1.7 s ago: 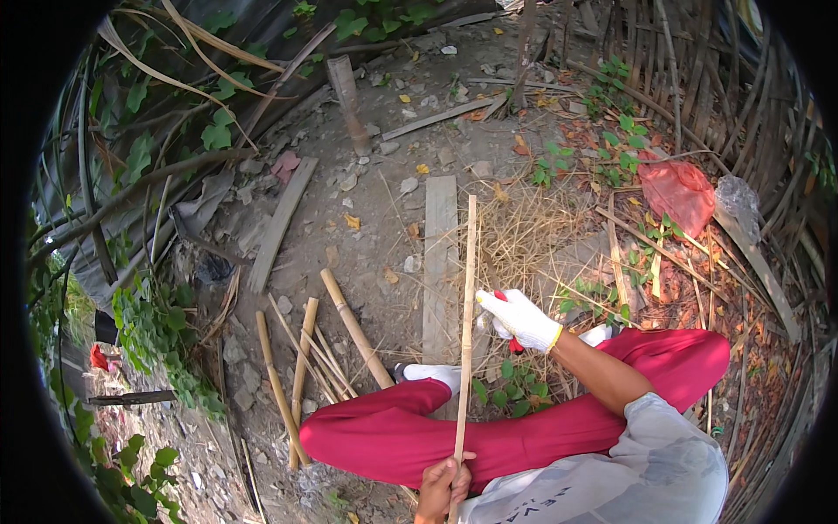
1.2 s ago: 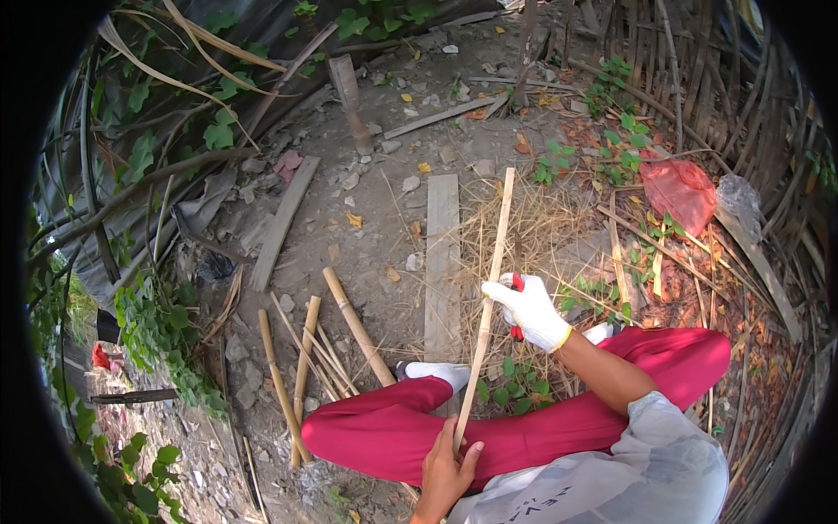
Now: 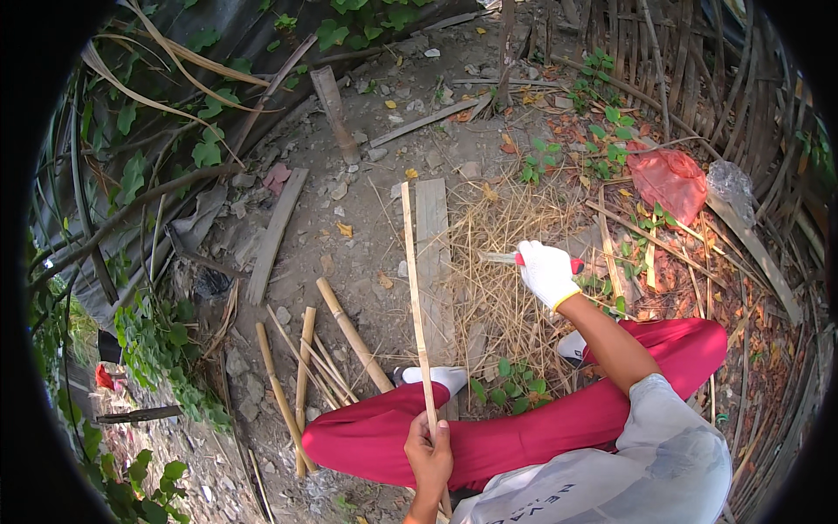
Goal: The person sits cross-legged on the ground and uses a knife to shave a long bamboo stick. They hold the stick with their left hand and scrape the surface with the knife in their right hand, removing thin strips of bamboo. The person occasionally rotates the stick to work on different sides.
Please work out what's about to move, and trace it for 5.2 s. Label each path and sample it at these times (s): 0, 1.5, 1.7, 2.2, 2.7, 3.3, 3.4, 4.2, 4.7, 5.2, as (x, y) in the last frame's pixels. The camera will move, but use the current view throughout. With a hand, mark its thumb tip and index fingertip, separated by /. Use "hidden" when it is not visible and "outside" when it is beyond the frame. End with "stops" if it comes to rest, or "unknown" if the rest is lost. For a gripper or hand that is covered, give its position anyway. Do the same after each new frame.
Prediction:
red-handled knife: (526, 259) (479, 254) (493, 256) (485, 274) (455, 313) (453, 330) (453, 330) (524, 260) (577, 262) (469, 331)
thin shaved bamboo strip: (422, 347) (389, 295) (334, 313) (364, 314) (427, 337) (436, 373) (435, 373) (474, 404) (431, 380) (441, 366)
left hand: (440, 420)/(439, 413) (450, 330)/(423, 333) (390, 327)/(372, 337) (375, 340)/(383, 350) (421, 384)/(434, 393) (437, 404)/(449, 416) (437, 405)/(449, 416) (448, 472)/(454, 474) (438, 447)/(446, 453) (443, 420)/(462, 429)
right hand: (525, 262)/(527, 263) (467, 266)/(479, 231) (483, 269)/(492, 240) (476, 279)/(481, 268) (442, 322)/(464, 322) (453, 331)/(461, 330) (453, 329)/(460, 329) (513, 257)/(518, 260) (565, 270)/(577, 266) (463, 341)/(480, 334)

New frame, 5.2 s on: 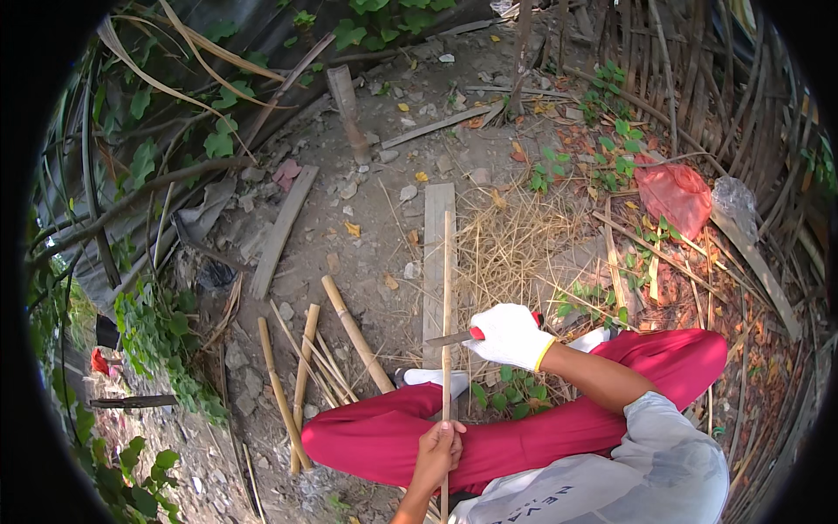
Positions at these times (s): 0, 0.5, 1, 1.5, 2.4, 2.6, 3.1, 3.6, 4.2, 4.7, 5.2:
red-handled knife: (477, 333) (469, 336) (489, 316) (468, 318) (604, 264) (643, 239) (766, 294) hidden hidden hidden hidden
thin shaved bamboo strip: (446, 367) (455, 366) (475, 382) (448, 380) (354, 389) (324, 399) (267, 445) (286, 404) (303, 399) stops
left hand: (446, 421)/(464, 431) (462, 407)/(455, 420) (476, 430)/(468, 439) (456, 423)/(449, 434) (356, 463)/(346, 463) (323, 459)/(313, 459) (307, 470)/(307, 471) (421, 406)/(420, 403) (458, 381)/(459, 379) (471, 376)/(463, 379) (459, 380)/(456, 384)
right hand: (470, 342)/(486, 337) (469, 339)/(480, 339) (498, 322)/(504, 319) (469, 317)/(476, 315) (604, 270)/(611, 267) (634, 242)/(649, 247) (753, 274)/(752, 289) (702, 377)/(696, 380) (669, 458)/(671, 462) (702, 398)/(704, 402) (692, 384)/(700, 380)

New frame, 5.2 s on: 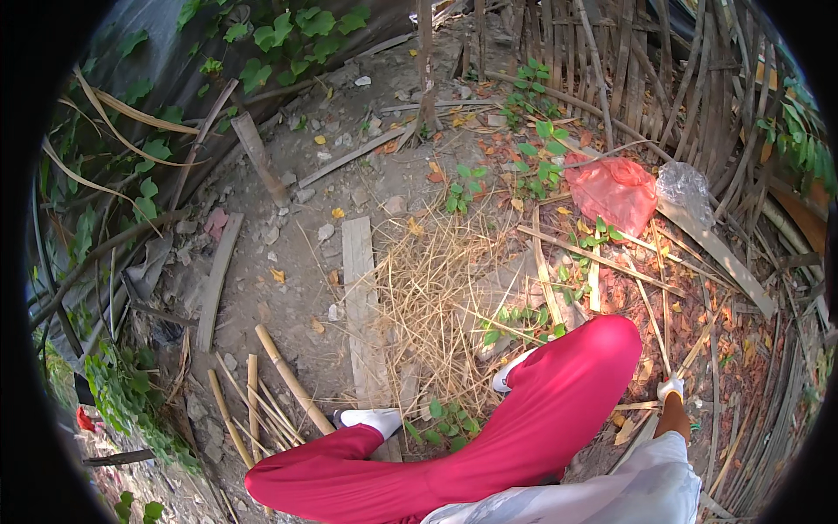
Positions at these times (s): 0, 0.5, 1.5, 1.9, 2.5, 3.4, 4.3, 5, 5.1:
red-handled knife: hidden (671, 370) (533, 300) (498, 313) (492, 328) (493, 331) (487, 334) (477, 326) (504, 303)
narrow split bamboo strip: (660, 345) (664, 363) (441, 326) (433, 328) (422, 356) (443, 366) (440, 364) (441, 332) (343, 317)
left hand: (390, 417)/(391, 420) (393, 412)/(394, 410) (263, 428)/(235, 411) (275, 406)/(249, 392) (269, 409)/(261, 403) (309, 415)/(306, 412) (261, 404)/(252, 394) (301, 408)/(299, 400) (255, 414)/(252, 407)
right hand: (655, 377)/(663, 370) (669, 368)/(673, 371) (502, 315)/(520, 284) (465, 333)/(480, 305) (472, 353)/(470, 338) (480, 351)/(486, 343) (471, 351)/(496, 341) (458, 334)/(462, 319) (490, 306)/(489, 291)

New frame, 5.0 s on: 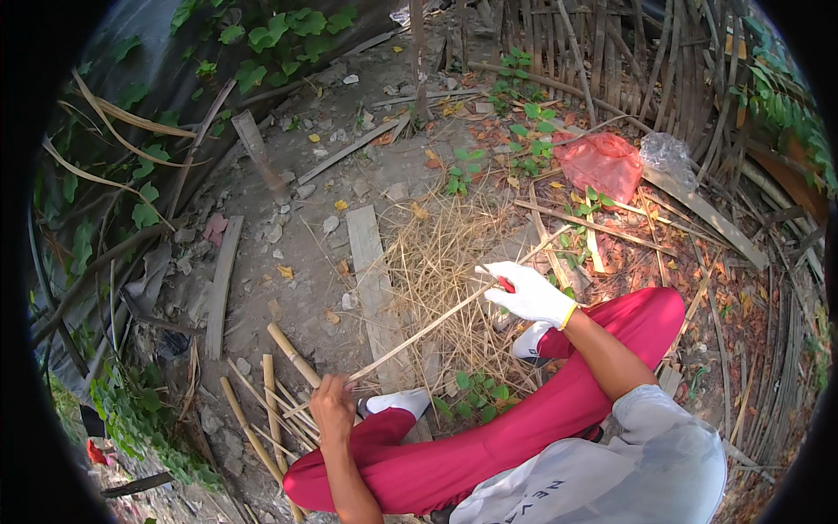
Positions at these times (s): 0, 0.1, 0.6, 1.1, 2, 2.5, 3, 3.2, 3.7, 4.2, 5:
red-handled knife: (505, 284) (526, 262) hidden hidden hidden hidden (648, 68) (646, 112) (541, 243) (546, 247) (530, 262)
narrow split bamboo strip: (469, 300) (368, 303) hidden hidden hidden hidden hidden hidden hidden hidden hidden
wide split bamboo strip: hidden hidden (665, 217) (660, 221) (680, 232) (597, 225) (609, 66) (555, 115) (430, 284) (414, 299) (445, 308)
left hand: (341, 389)/(339, 380) (293, 402)/(289, 395) (290, 482)/(292, 487) (397, 410)/(393, 414) (413, 411)/(417, 407) (361, 413)/(366, 405) (268, 435)/(252, 416) (286, 414)/(264, 394) (328, 377)/(295, 360) (300, 378)/(264, 376) (337, 388)/(335, 385)
right hand: (490, 292)/(491, 280) (515, 266)/(511, 254) (642, 221)/(647, 218) (632, 218)/(632, 215) (632, 227)/(635, 229) (567, 222)/(570, 217) (636, 9)/(627, 11) (673, 52)/(656, 47) (561, 189)/(550, 190) (561, 200)/(552, 202) (563, 213)/(556, 233)

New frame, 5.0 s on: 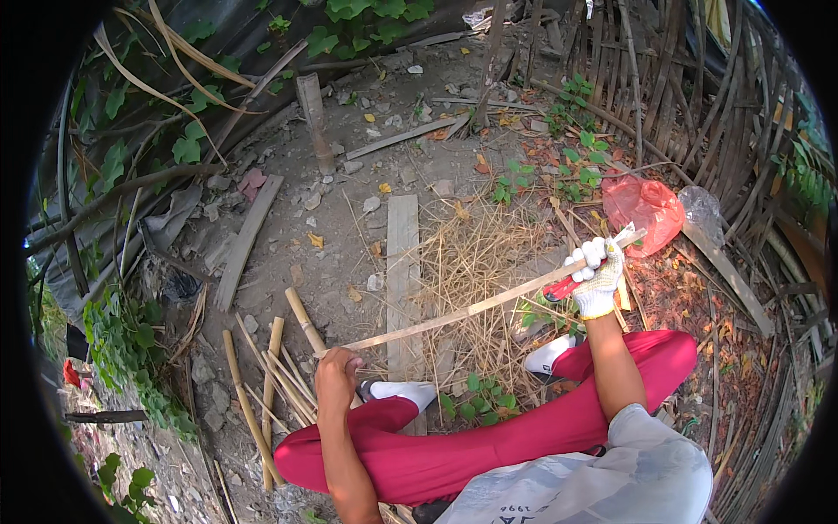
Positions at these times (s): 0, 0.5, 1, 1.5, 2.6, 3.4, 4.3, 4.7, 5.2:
red-handled knife: (574, 279) (576, 279) (581, 275) (577, 282) (561, 288) (520, 302) (512, 325) stops
wide split bamboo strip: (492, 303) (485, 301) (475, 291) (479, 308) (502, 302) (422, 267) (216, 177) (211, 151) (253, 163)
left hand: (355, 361)/(354, 357) (310, 345)/(313, 350) (333, 340)/(318, 328) (439, 332)/(430, 316) (390, 297)/(392, 293) (449, 285)/(446, 283) (301, 253)/(301, 252) (289, 253)/(286, 250) (235, 295)/(225, 277)
right hand: (612, 240)/(603, 257) (615, 238)/(609, 255) (623, 236)/(615, 254) (616, 242)/(607, 261) (593, 236)/(586, 250) (556, 270)/(538, 276) (519, 287)/(521, 292) (521, 284)/(523, 288) (530, 270)/(513, 279)

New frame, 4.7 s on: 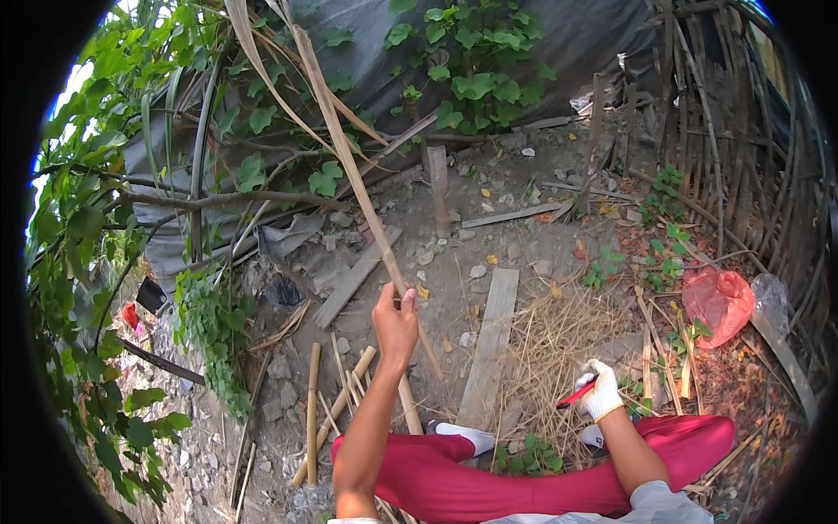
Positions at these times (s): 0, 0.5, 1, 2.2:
red-handled knife: (579, 392) (577, 392) (570, 373) (576, 374)
wide split bamboo strip: (363, 196) (400, 217) (463, 379) (264, 412)
left hand: (411, 290)/(408, 288) (363, 307)/(359, 292) (432, 427)/(424, 416) (278, 448)/(266, 448)
right hand: (592, 359)/(593, 363) (601, 345)/(585, 352) (558, 372)/(556, 370) (565, 367)/(565, 366)

